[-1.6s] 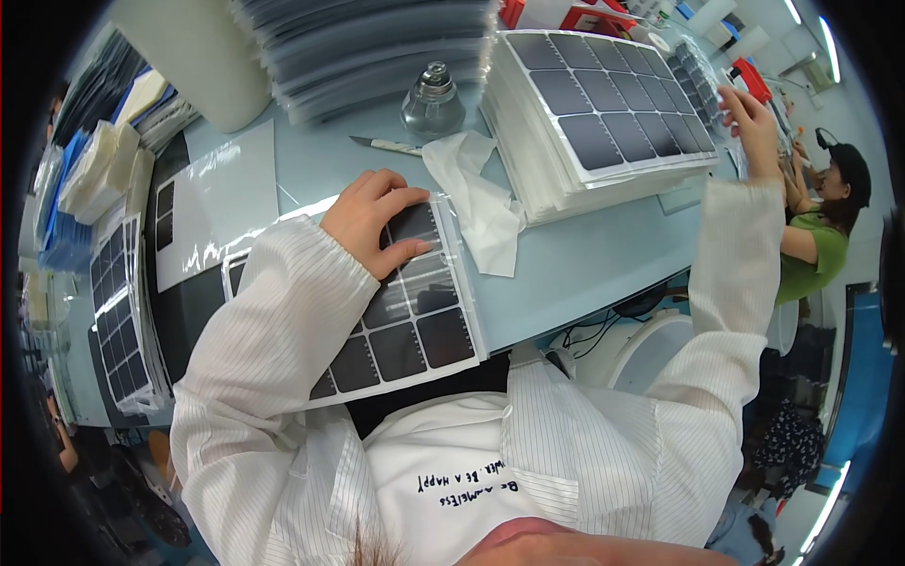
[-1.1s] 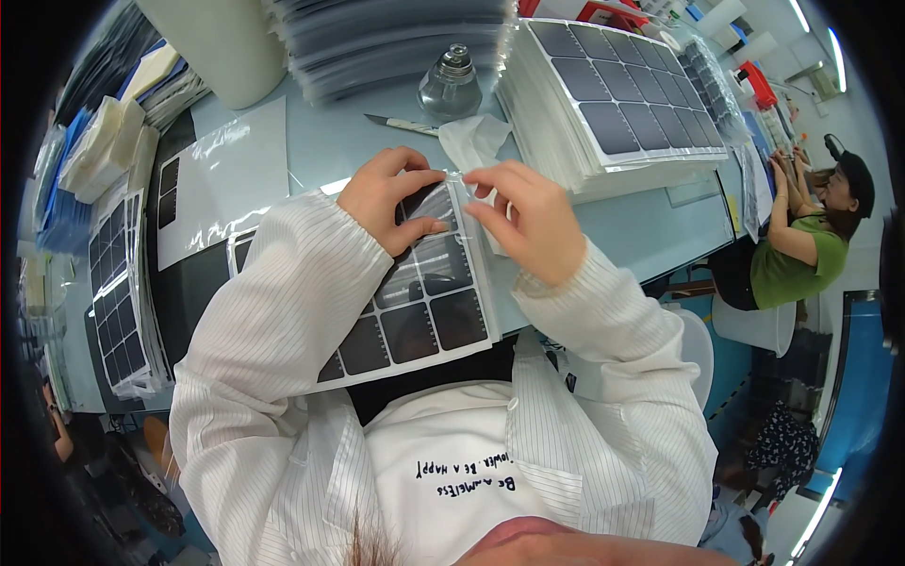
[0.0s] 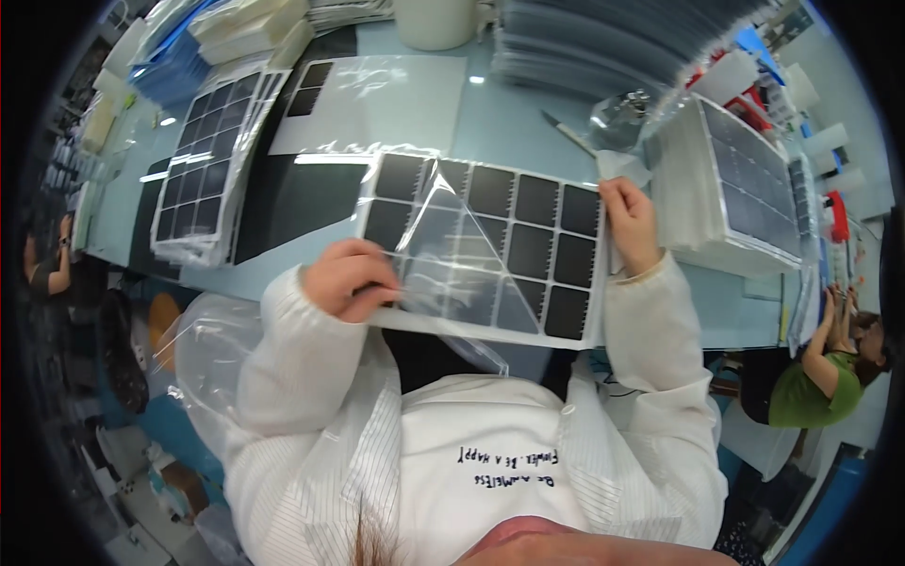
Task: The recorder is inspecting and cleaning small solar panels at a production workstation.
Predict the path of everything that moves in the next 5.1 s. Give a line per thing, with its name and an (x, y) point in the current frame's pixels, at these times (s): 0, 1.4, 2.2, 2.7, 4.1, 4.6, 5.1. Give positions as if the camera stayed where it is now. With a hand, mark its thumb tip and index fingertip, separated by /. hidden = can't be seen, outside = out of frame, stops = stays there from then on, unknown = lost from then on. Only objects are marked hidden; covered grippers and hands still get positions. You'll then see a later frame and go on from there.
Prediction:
white sheet of dark solar panels: (482, 246) (506, 242) (470, 259) (465, 262) (498, 317) (515, 310) (518, 280)
clear protective film: (450, 276) (212, 353) stops
left hand: (384, 290)/(384, 284) (261, 275)/(264, 265) (353, 218)/(342, 234) (339, 231)/(323, 252) (357, 272)/(338, 288) (364, 265)/(343, 284) (357, 230)/(346, 260)
right hand: (605, 185)/(600, 197) (628, 187)/(618, 190) (599, 269)/(595, 272) (599, 266)/(600, 278) (661, 311)/(662, 326) (672, 305)/(675, 323) (674, 272)/(676, 292)

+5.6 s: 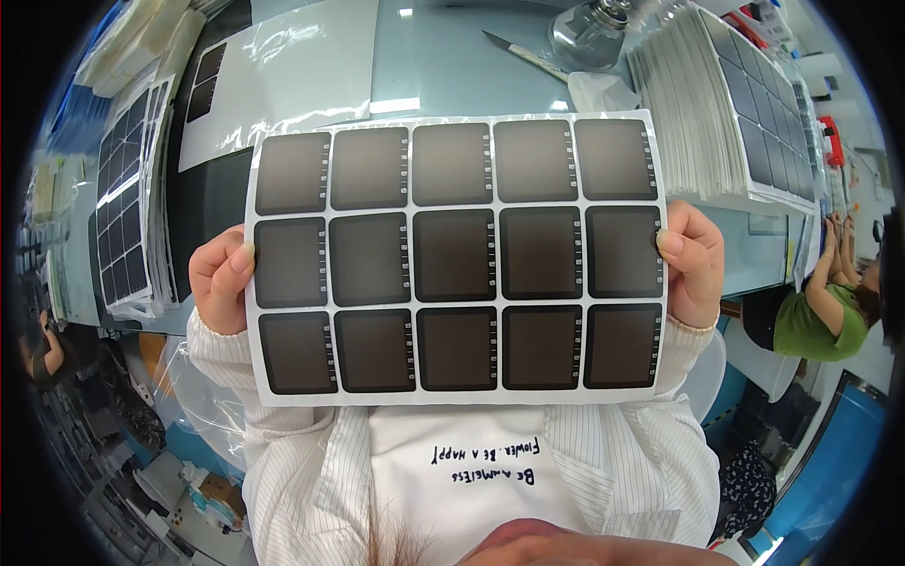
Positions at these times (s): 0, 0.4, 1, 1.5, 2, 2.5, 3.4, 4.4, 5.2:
white sheet of dark solar panels: (454, 255) (437, 241) (425, 244) (452, 236) (479, 226) (477, 199) (509, 122) (634, 44) (753, 100)
left hand: (245, 249)/(253, 278) (230, 238)/(243, 264) (220, 237)/(245, 233) (247, 234)/(253, 265) (261, 229)/(269, 262) (261, 244)/(258, 262) (178, 210)/(174, 217) (182, 42)/(185, 55) (728, 62)/(695, 68)
right hand: (668, 229)/(668, 254) (655, 222)/(655, 246) (651, 213)/(651, 236) (660, 201)/(660, 223) (676, 201)/(680, 223) (685, 217)/(687, 235) (777, 219)/(758, 220) (842, 208)/(832, 200) (826, 129)/(818, 127)

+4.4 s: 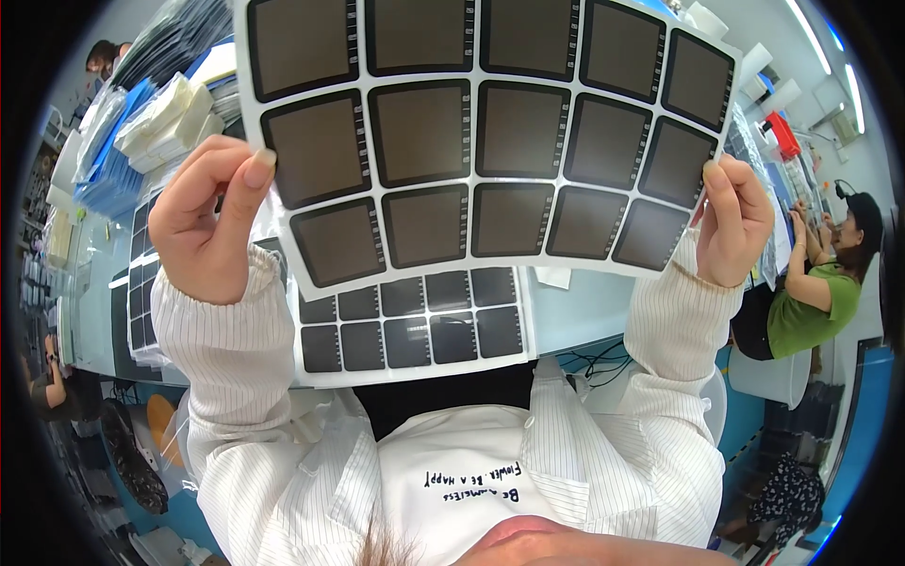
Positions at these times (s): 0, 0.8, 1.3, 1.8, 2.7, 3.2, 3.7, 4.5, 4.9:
white sheet of dark solar panels: (519, 130) (667, 131) (669, 137) (672, 136) (660, 135) stops
left hand: (264, 164)/(261, 169) (607, 111)/(587, 128) (565, 143)/(540, 167) (484, 242)/(485, 201) (492, 254)/(491, 209) stops
right hand: (714, 172)/(705, 172) (738, 121)/(732, 124) (732, 131)/(727, 135) (729, 130)/(723, 134) (527, 247)/(524, 211) (503, 231)/(498, 192) (507, 226)/(502, 192) (513, 222)/(498, 193) (505, 223)/(495, 194)

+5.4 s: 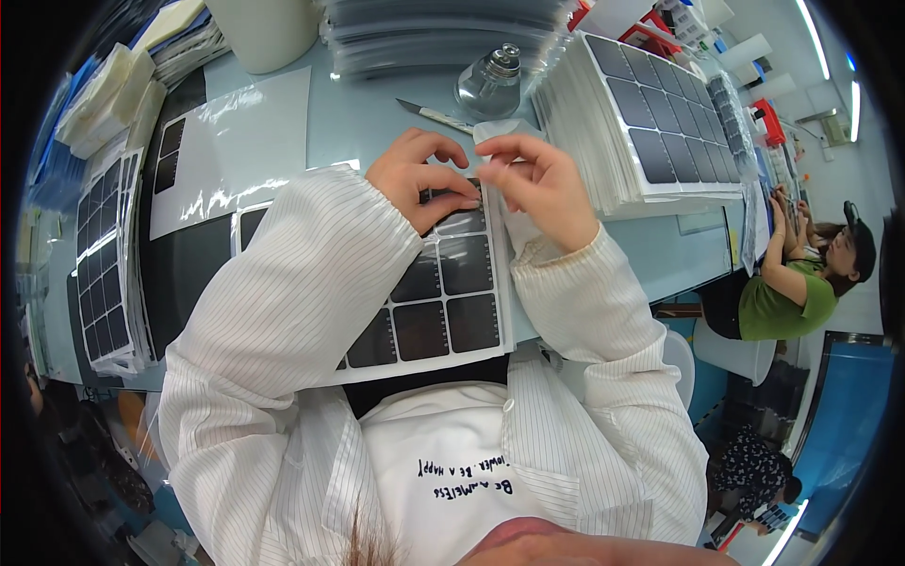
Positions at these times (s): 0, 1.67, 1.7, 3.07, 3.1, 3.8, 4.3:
white sheet of dark solar panels: (389, 280) (383, 257) (381, 257) (365, 292) (366, 292) (384, 328) (374, 336)
clear protective film: (392, 277) (207, 464) (208, 462) (170, 445) stops
single dark square solar panel: (455, 202) (474, 193) (472, 194) (451, 206) (451, 206) (511, 232) (512, 240)
left hand: (470, 205)/(470, 186) (157, 489)/(163, 484) (160, 482)/(164, 477) (230, 302)/(222, 312) (230, 305)/(222, 317) (224, 333)/(223, 352) (215, 342)/(214, 361)
right hand: (488, 173)/(482, 151) (500, 154)/(496, 163) (498, 154)/(494, 164) (497, 265)/(502, 273) (497, 267)/(503, 277) (554, 307)/(567, 323) (554, 323)/(565, 333)

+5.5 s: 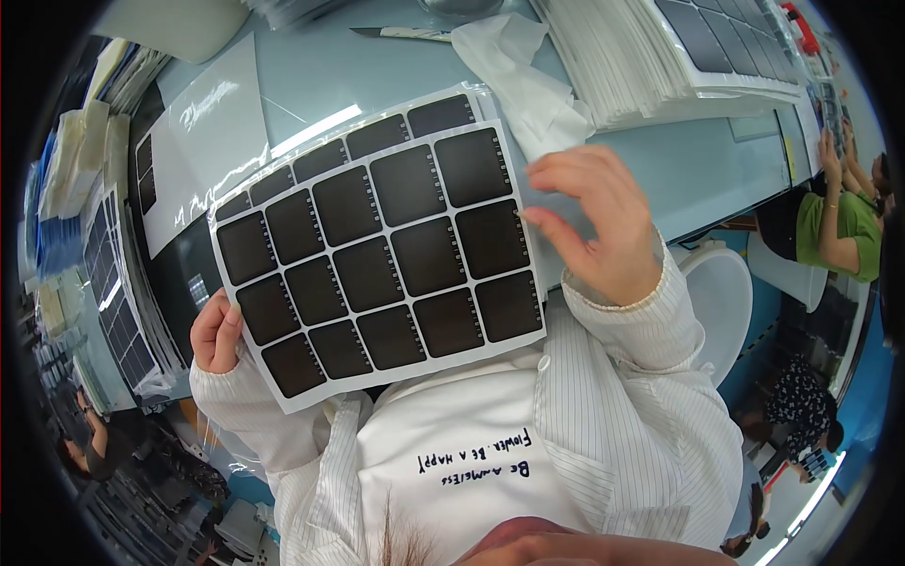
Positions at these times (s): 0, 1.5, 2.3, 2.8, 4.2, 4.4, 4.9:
white sheet of dark solar panels: (368, 275) (373, 271) (358, 294) (364, 286) (406, 234) (409, 231) (380, 268)
single dark square solar panel: (472, 167) (481, 165) (444, 174) (452, 165) hidden hidden hidden
left hand: (232, 311)/(236, 330) (236, 302)/(236, 322) (405, 241)/(396, 155) (449, 207)/(450, 123) (204, 358)/(193, 364) (196, 386)/(195, 394) (235, 325)/(238, 334)
right hand: (544, 210)/(548, 190) (533, 227)/(539, 214) (494, 246)/(480, 206) (501, 238)/(485, 201) (528, 174)/(513, 146) (534, 182)/(521, 153) (516, 218)/(525, 214)

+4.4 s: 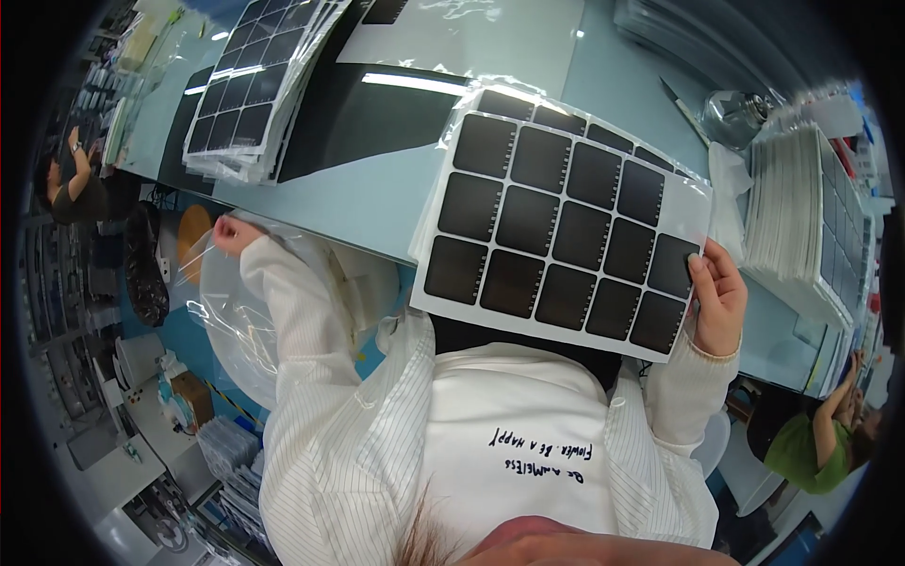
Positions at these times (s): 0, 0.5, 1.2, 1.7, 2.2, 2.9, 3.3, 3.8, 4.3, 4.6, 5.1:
white sheet of dark solar panels: (581, 233) (558, 241) (585, 240) (600, 261) (611, 246) (630, 239) (636, 242) (623, 239) (599, 239) (571, 232) (571, 232)
left hand: (228, 212)/(219, 219) (390, 183)/(380, 192) (403, 200)/(391, 218) (404, 214)/(389, 229) (409, 184)/(403, 209) (432, 170)/(420, 195) (443, 176)/(427, 200) (442, 197)/(428, 209) (441, 199)/(424, 207) (413, 87)/(403, 67) (460, 72)/(444, 38)
right hand: (695, 263)/(693, 241) (677, 277)/(679, 279) (699, 286)/(698, 304) (722, 314)/(721, 333) (730, 289)/(724, 309) (750, 281)/(744, 300) (757, 288)/(750, 305) (745, 289)/(741, 309) (706, 288)/(715, 305) (745, 268)/(755, 273) (497, 49)/(483, 25)

